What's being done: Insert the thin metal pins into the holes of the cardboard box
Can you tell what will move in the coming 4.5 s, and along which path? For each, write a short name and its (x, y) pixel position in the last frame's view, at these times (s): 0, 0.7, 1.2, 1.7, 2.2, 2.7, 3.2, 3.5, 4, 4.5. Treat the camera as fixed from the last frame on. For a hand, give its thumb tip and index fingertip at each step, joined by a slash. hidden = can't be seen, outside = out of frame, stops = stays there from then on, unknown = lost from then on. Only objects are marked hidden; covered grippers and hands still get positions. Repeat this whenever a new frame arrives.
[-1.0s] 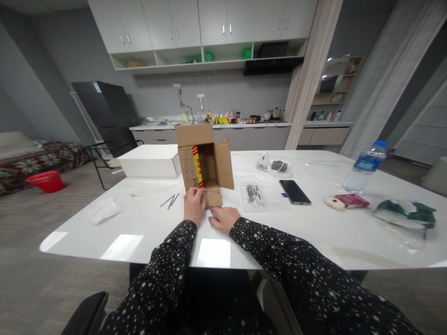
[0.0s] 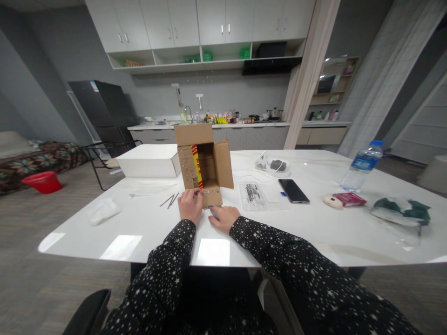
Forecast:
left hand: (199, 194)/(200, 191) (208, 202)/(212, 200) (210, 203)/(213, 202) (209, 204)/(212, 203) (209, 204)/(212, 203) (205, 200)/(207, 196) (205, 200)/(207, 195) (205, 200)/(207, 194) (205, 200)/(208, 194) (204, 195)/(208, 192)

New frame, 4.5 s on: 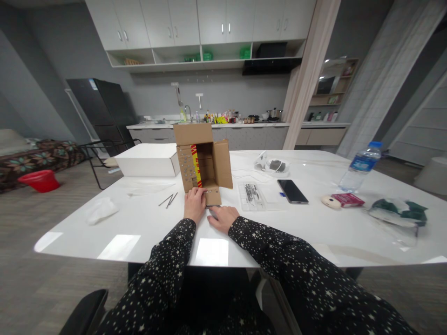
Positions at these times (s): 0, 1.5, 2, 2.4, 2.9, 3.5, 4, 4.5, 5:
left hand: (203, 195)/(207, 192) (204, 193)/(203, 192) (205, 192)/(204, 193) (204, 194)/(204, 193) (203, 193)/(204, 191) (204, 192)/(205, 190) (209, 200)/(213, 198) (210, 201)/(213, 201) (209, 202)/(212, 201)

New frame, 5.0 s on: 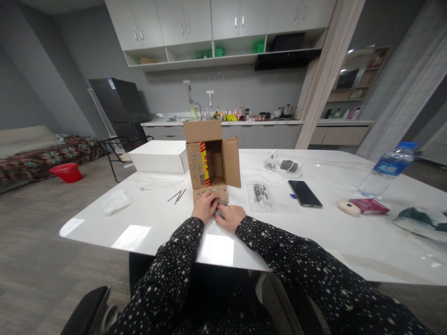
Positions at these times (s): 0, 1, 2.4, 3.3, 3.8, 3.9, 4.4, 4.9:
left hand: (217, 200)/(220, 200) (215, 199)/(217, 196) (212, 198)/(215, 192) (213, 199)/(217, 193) (213, 194)/(217, 190) (213, 193)/(217, 189) (213, 190)/(215, 187) (213, 191)/(213, 190)

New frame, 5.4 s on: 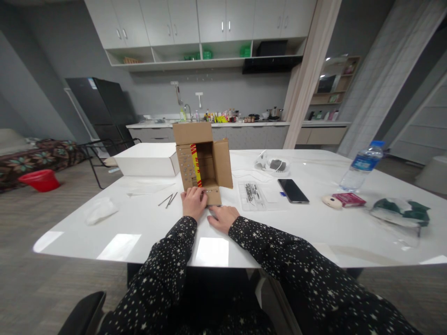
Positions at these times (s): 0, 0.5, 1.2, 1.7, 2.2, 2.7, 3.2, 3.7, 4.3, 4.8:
left hand: (204, 194)/(206, 192) (203, 193)/(205, 191) (209, 201)/(212, 200) (210, 202)/(213, 202) (209, 202)/(212, 200) (207, 201)/(210, 194) stops

